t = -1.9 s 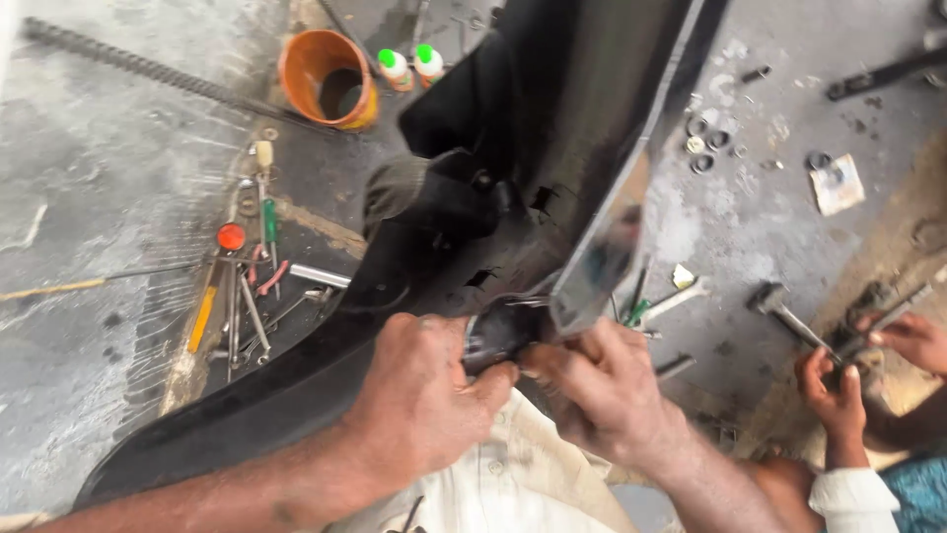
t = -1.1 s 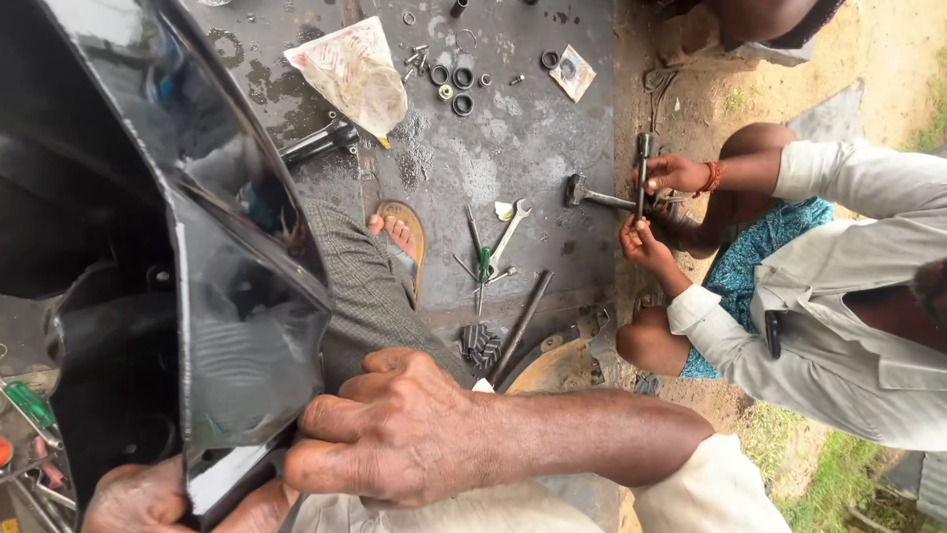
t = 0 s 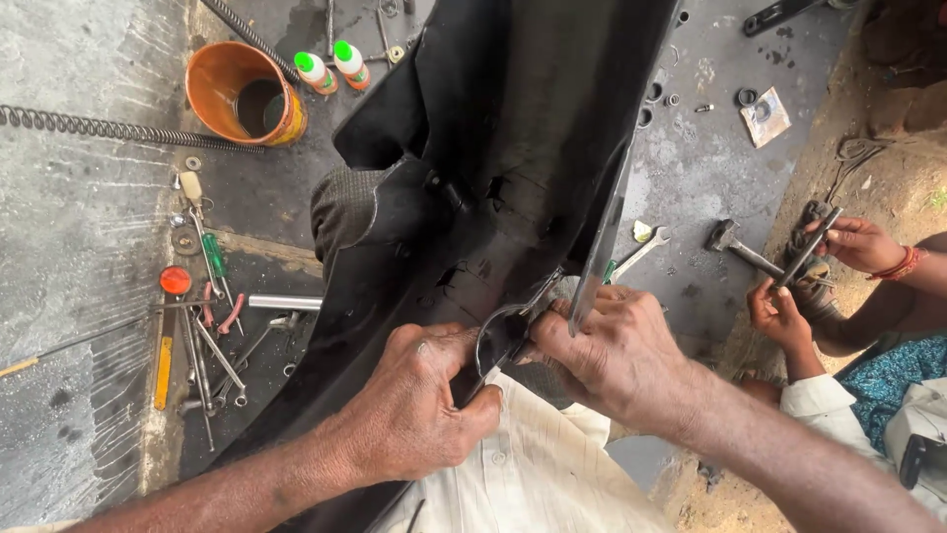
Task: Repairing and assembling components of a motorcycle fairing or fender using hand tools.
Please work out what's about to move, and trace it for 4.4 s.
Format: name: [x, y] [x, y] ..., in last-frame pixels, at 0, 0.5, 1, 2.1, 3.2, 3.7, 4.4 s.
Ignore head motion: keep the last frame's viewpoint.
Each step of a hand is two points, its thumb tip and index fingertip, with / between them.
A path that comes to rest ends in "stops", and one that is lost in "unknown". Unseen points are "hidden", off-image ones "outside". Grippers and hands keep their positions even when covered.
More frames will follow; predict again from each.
black plastic motorcycle fender: [481, 232] [474, 226] [481, 225] [490, 232] [494, 230] [526, 257] [525, 263]
left hand: [489, 392]/[495, 372] [487, 384]/[492, 367] [490, 387]/[495, 379] [488, 389]/[509, 337] [500, 399]/[492, 328] [521, 420]/[490, 342] [529, 406]/[499, 350]
right hand: [543, 357]/[543, 342] [526, 357]/[535, 358] [542, 354]/[541, 342] [531, 353]/[534, 350] [543, 351]/[525, 343] [559, 320]/[548, 323] [557, 323]/[550, 303]

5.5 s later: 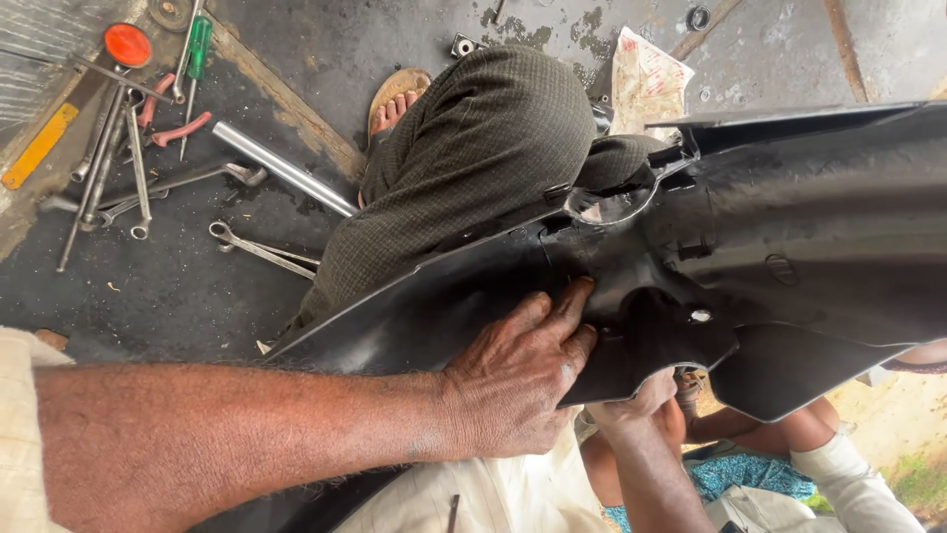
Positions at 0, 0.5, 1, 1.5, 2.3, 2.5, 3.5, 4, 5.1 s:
black plastic motorcycle fender: [644, 266] [642, 269] [647, 273] [644, 255] [694, 208] [738, 200] [897, 244] [850, 199] [747, 201]
left hand: [553, 404]/[578, 325] [548, 411]/[579, 326] [546, 408]/[576, 324] [561, 400]/[597, 307] [662, 383]/[666, 330] [675, 386]/[698, 332] unknown
right hand: [598, 334]/[646, 306] [602, 359]/[603, 339] [602, 354]/[619, 330] [608, 356]/[611, 350] [639, 344]/[666, 335] [672, 347]/[707, 331] [763, 412]/[791, 388] [715, 390]/[748, 368] [692, 362]/[706, 323]

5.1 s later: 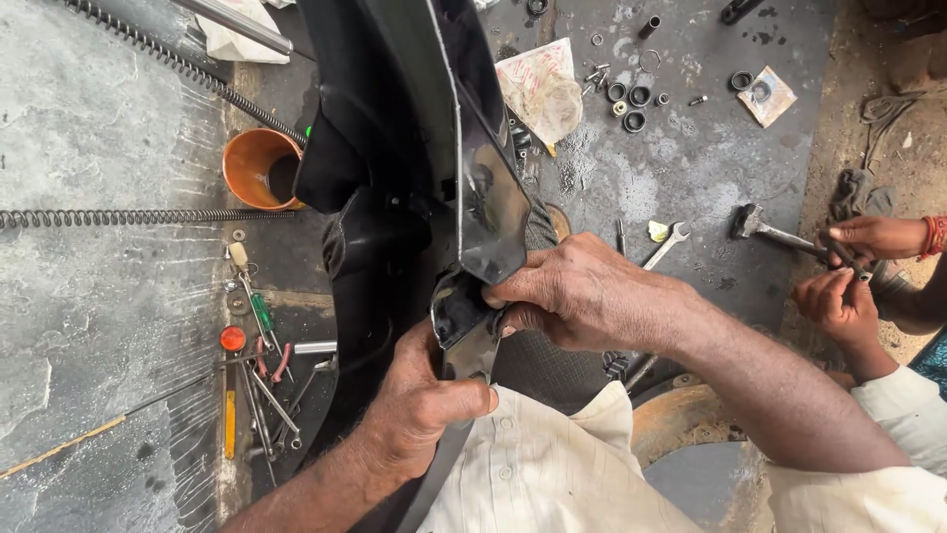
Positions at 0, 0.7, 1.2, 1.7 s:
left hand: [483, 401]/[491, 332] [481, 401]/[491, 318] [485, 391]/[490, 362] [481, 373]/[480, 375]
right hand: [509, 336]/[494, 304] [508, 344]/[502, 313] [522, 339]/[525, 329] [614, 332]/[607, 314]

